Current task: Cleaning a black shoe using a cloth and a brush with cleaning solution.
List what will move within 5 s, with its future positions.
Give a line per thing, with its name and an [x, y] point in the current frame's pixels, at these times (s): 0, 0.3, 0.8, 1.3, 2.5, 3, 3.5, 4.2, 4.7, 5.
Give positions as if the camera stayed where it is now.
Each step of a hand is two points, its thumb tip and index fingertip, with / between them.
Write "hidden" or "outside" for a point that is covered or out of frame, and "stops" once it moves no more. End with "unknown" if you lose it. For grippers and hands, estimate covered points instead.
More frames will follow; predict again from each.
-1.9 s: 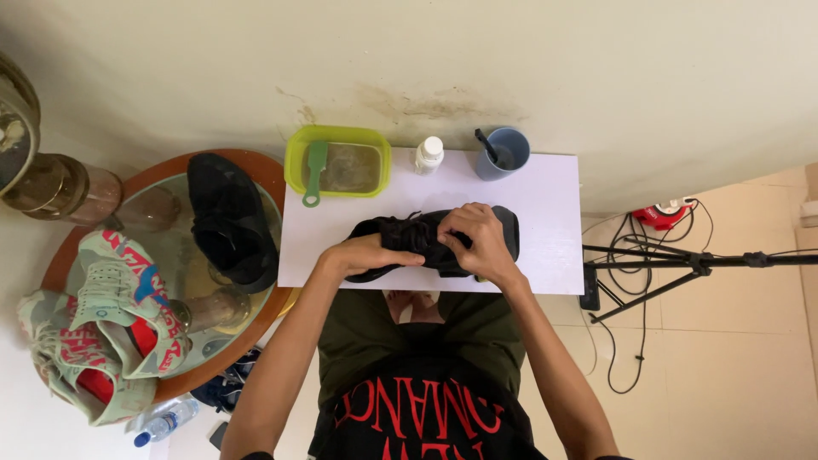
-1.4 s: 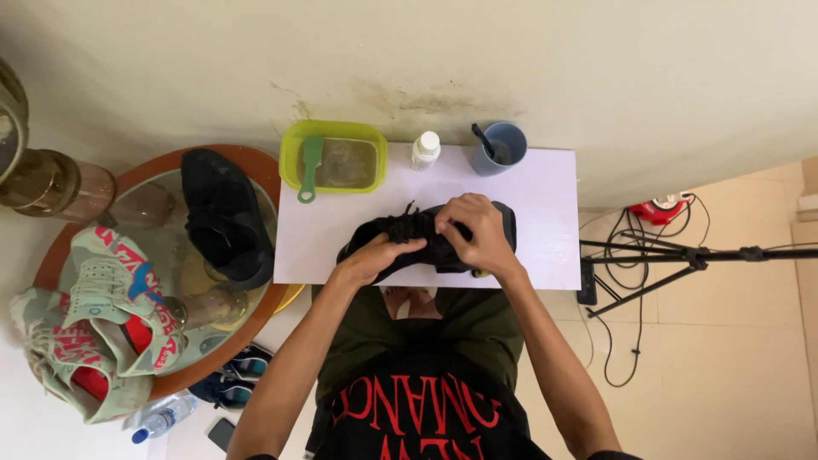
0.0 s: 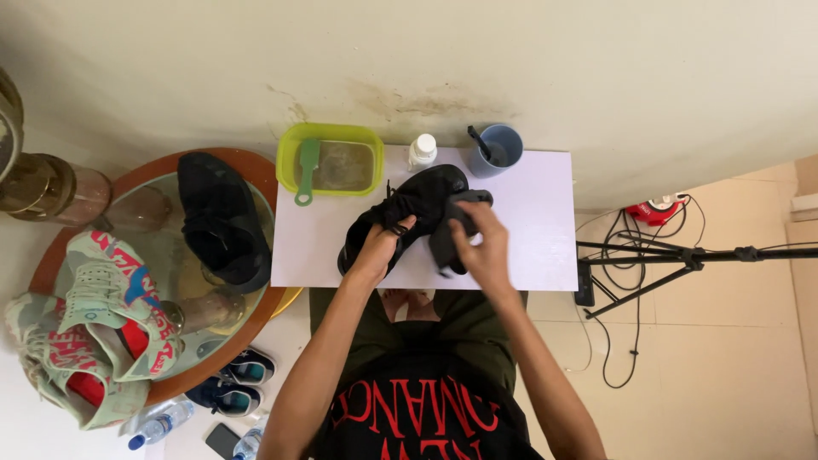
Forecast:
black lace-up sneaker: [404, 213] [402, 213] [398, 214] [399, 227] [416, 230] [413, 232] [414, 231] [387, 246] stops
dark gray cleaning cloth: [456, 230] [447, 223] [441, 232] [445, 238] [448, 214] [447, 240] [460, 223] [447, 236] [440, 249] [443, 255]
left hand: [420, 217]/[409, 209] [417, 217]/[406, 211] [419, 215]/[409, 206] [424, 235]/[420, 229] [417, 210]/[430, 213] [415, 215]/[422, 217] [418, 229]/[422, 227] [406, 279]/[410, 273] [404, 279]/[406, 274] [402, 275]/[402, 264]
right hand: [450, 222]/[453, 206] [431, 224]/[427, 212] [435, 235]/[429, 224] [440, 218]/[434, 210] [451, 221]/[435, 186] [451, 253]/[438, 225] [466, 228]/[457, 201] [455, 248]/[441, 220] [436, 259]/[426, 251] [440, 260]/[430, 256]

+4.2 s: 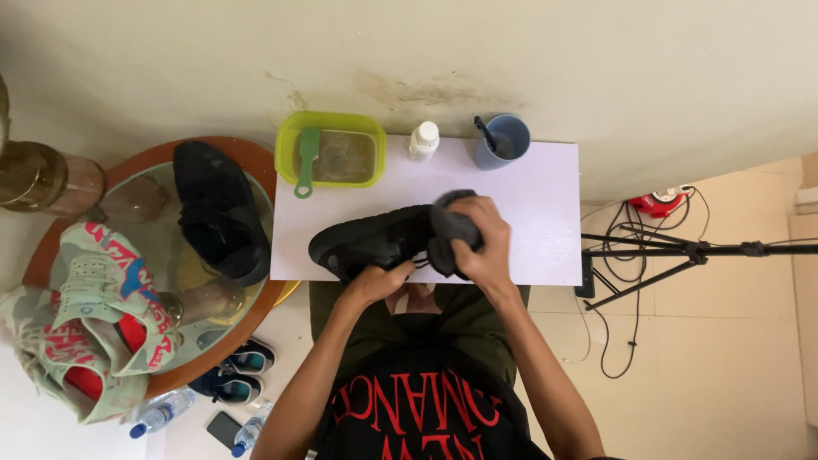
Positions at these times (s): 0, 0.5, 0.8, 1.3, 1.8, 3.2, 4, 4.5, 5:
dark gray cleaning cloth: [451, 230] [443, 242] [447, 249] [427, 249] [392, 245] [423, 261] [394, 256] [421, 257] [397, 262]
left hand: [408, 273]/[411, 266] [406, 272]/[407, 267] [404, 268]/[404, 257] [409, 272]/[404, 268] [419, 275]/[402, 292] [426, 297]/[406, 289] [433, 293]/[414, 281] [437, 291]/[408, 278] [418, 293]/[399, 288]
right hand: [459, 242]/[445, 213] [439, 252]/[429, 244] [443, 254]/[433, 250] [432, 257]/[419, 243] [393, 255]/[378, 245] [418, 288]/[400, 283] [397, 271]/[372, 263] [427, 265]/[403, 249] [392, 288]/[369, 272]

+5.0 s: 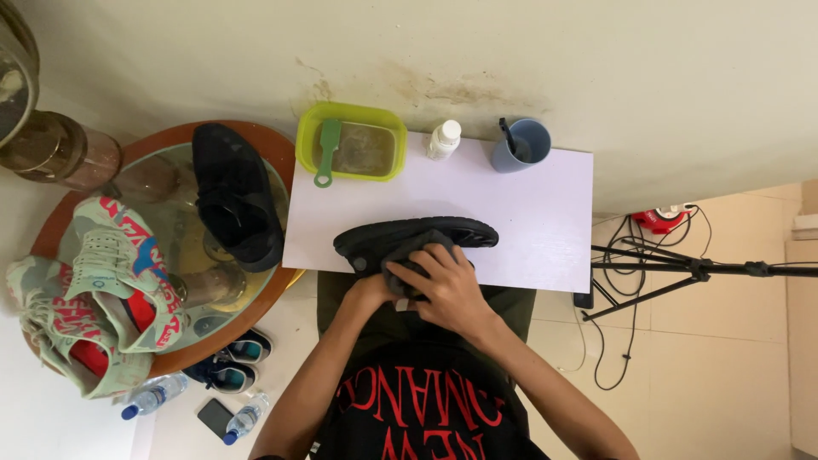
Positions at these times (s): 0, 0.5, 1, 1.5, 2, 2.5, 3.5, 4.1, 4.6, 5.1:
black lace-up sneaker: [403, 240] [407, 240] [405, 239] [404, 236] [408, 241] [405, 237] [405, 239] [405, 237] [412, 212] [432, 236]
dark gray cleaning cloth: [414, 257] [447, 261] [437, 258] [420, 254] [449, 259] [415, 260] [447, 253] [474, 259] [474, 239] [497, 228]
left hand: [425, 292]/[404, 286] [429, 276]/[406, 273] [432, 285]/[413, 281] [422, 287]/[401, 290] [436, 287]/[419, 279] [394, 300]/[406, 284] [402, 292]/[408, 256] [412, 295]/[405, 270] [399, 245]/[404, 240] [415, 232]/[398, 244]
right hand: [407, 283]/[386, 265] [447, 276]/[427, 254] [440, 279]/[419, 254] [424, 266]/[395, 245] [454, 275]/[433, 255] [418, 286]/[390, 259] [443, 268]/[424, 242] [478, 270]/[461, 242] [477, 245]/[464, 221] [494, 235]/[480, 219]

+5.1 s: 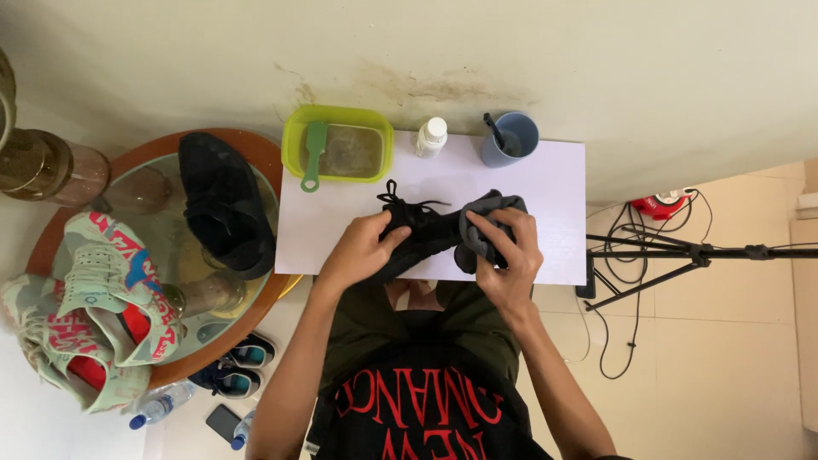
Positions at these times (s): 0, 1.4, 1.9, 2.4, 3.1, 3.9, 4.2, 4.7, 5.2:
black lace-up sneaker: [422, 235] [424, 226] [426, 221] [422, 237] [439, 227] [425, 234] [438, 222] stops
dark gray cleaning cloth: [484, 224] [423, 237] [406, 249] [435, 221] [408, 270] [455, 227] [406, 254] [431, 240] [399, 270]
left hand: [404, 232]/[388, 246] [398, 224]/[404, 239] [379, 242]/[401, 214] [399, 247]/[414, 221] [396, 247]/[413, 219] [392, 243]/[403, 215] [386, 242]/[407, 217] [393, 245]/[410, 221] [396, 245]/[412, 221]
right hand: [482, 231]/[467, 216] [427, 251]/[420, 218] [415, 255]/[401, 236] [441, 217]/[441, 200] [399, 274]/[404, 264] [454, 229]/[458, 203] [399, 266]/[404, 242] [440, 250]/[437, 232] [402, 266]/[404, 256]

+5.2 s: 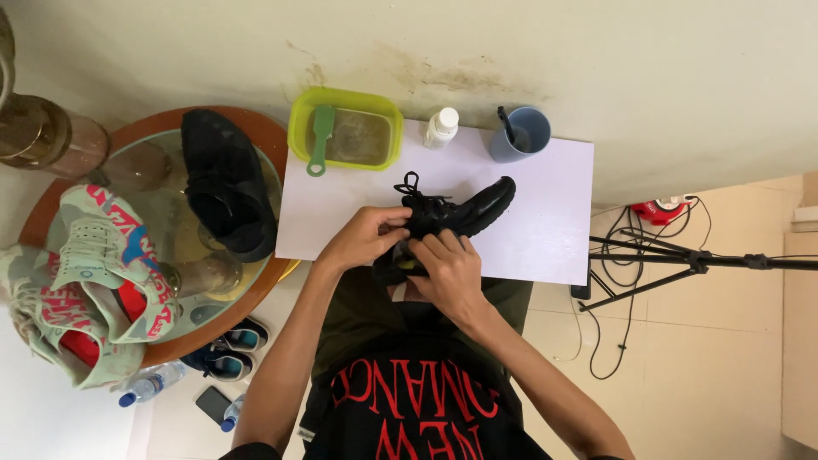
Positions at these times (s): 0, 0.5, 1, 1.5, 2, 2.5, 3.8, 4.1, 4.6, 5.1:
black lace-up sneaker: [442, 220] [428, 225] [426, 220] [434, 216] [433, 221] [434, 222] [429, 207] [424, 209] [424, 209] [430, 226]
dark gray cleaning cloth: [403, 261] [429, 227] [513, 197] [513, 207] [513, 207] [503, 209] [491, 212] [439, 211] [369, 189] [387, 217]
left hand: [400, 236]/[417, 212] [396, 237]/[412, 214] [408, 242]/[398, 205] [423, 212]/[395, 227] [413, 195]/[389, 230] [413, 221]/[392, 223] [404, 187]/[405, 172] [441, 241]/[433, 172] [368, 203]/[370, 156] [385, 232]/[385, 215]
right hand: [406, 257]/[409, 247] [432, 235]/[433, 209] [511, 191]/[524, 172] [515, 197]/[525, 179] [513, 196]/[525, 181] [500, 198]/[511, 182] [501, 190]/[493, 190] [459, 204]/[457, 172] [437, 174]/[425, 162] [403, 188]/[420, 210]

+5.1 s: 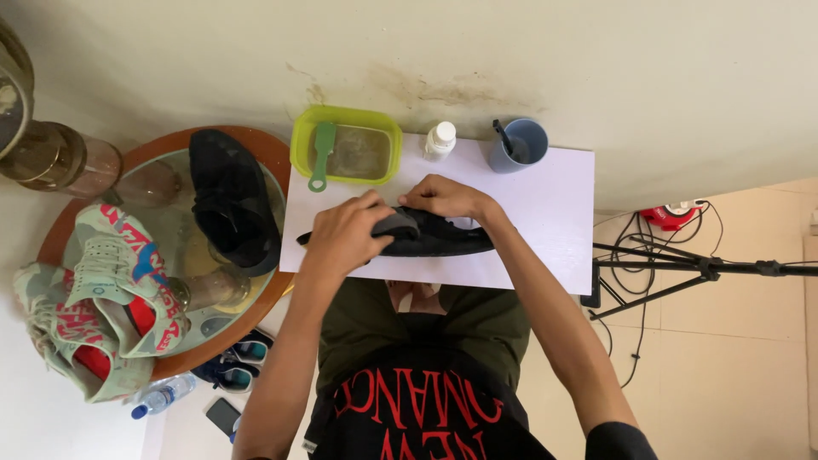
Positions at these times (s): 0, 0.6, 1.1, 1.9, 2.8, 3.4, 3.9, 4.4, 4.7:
black lace-up sneaker: [432, 235] [425, 240] [424, 244] [434, 239] [439, 250] [431, 261] [429, 268] [440, 253] [446, 259]
dark gray cleaning cloth: [390, 227] [378, 242] [375, 242] [398, 230] [411, 221] [425, 229] [436, 245] [409, 207] [445, 245]
left hand: [388, 242]/[388, 225] [388, 256]/[383, 244] [377, 249]/[368, 243] [403, 243]/[393, 228] [427, 224]/[411, 210] [427, 236]/[431, 216] [435, 254]/[438, 241] [422, 207]/[415, 195] [442, 263]/[443, 241]
right hand: [405, 198]/[422, 220] [403, 204]/[409, 228] [406, 209]/[411, 230] [417, 187]/[418, 219] [450, 206]/[439, 217] [453, 234]/[437, 226] [451, 246]/[435, 227] [447, 226]/[438, 227] [453, 219]/[446, 226]

